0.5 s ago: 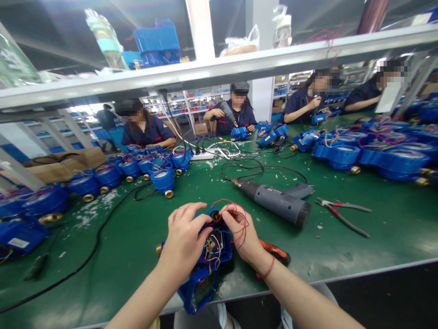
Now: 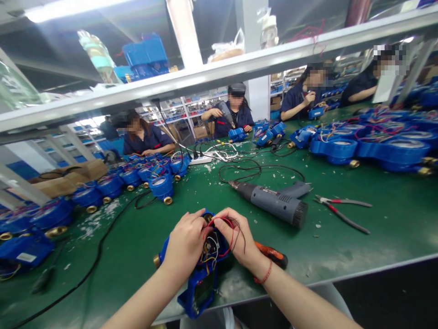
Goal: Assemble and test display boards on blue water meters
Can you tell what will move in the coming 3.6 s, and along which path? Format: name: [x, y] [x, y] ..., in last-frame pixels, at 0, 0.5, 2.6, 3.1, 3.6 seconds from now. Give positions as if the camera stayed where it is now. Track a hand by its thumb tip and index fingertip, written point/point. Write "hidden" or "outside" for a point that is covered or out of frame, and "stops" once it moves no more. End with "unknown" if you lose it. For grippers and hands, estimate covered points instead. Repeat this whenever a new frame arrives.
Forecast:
small red and white cell with wire leads: hidden [220, 218] hidden [222, 215] [236, 204]
right hand: [214, 221]/[214, 224] [225, 208]/[223, 213] [172, 237]/[177, 238] [252, 173]/[246, 188] [273, 136]/[272, 157]

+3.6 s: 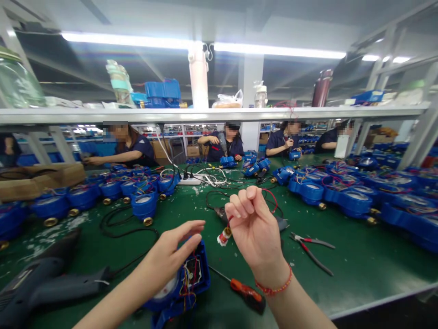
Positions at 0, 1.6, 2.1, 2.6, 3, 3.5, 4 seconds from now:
small red and white cell with wire leads: [224, 237] hidden hidden outside outside outside outside
left hand: [201, 235]/[206, 225] outside unknown

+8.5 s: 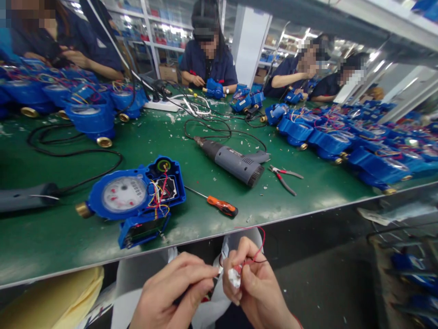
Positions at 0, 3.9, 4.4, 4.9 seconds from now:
right hand: [246, 268]/[239, 268] outside [211, 147]/[206, 155] [166, 171]/[166, 170]

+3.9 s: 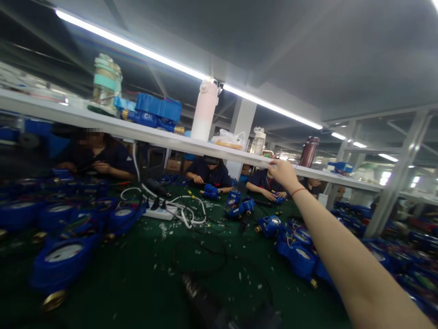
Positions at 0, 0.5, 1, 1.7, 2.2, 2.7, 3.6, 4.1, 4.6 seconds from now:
right hand: [267, 162]/[269, 165] outside outside outside outside outside outside outside outside

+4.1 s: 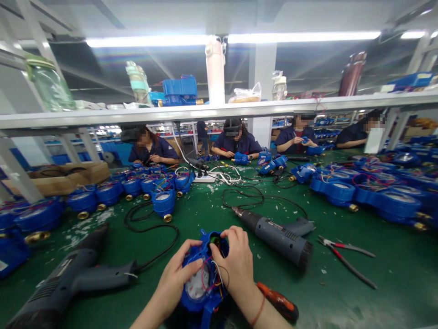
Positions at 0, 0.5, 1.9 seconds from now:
right hand: [216, 244]/[220, 240] [213, 246]/[213, 249] [214, 242]/[217, 246]

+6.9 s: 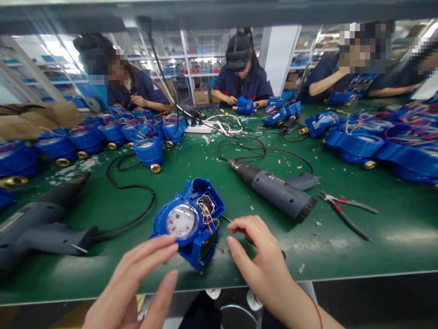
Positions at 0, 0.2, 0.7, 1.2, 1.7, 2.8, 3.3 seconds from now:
LCD display board in blue cover: [206, 249] [206, 249] [206, 249] [207, 264] [195, 282] [189, 281] [189, 280]
right hand: [232, 238]/[230, 235] [208, 222]/[211, 218] [227, 218]/[223, 216] [213, 243]/[217, 243] [208, 261]/[216, 274] [198, 246]/[191, 252] [199, 243]/[190, 252]

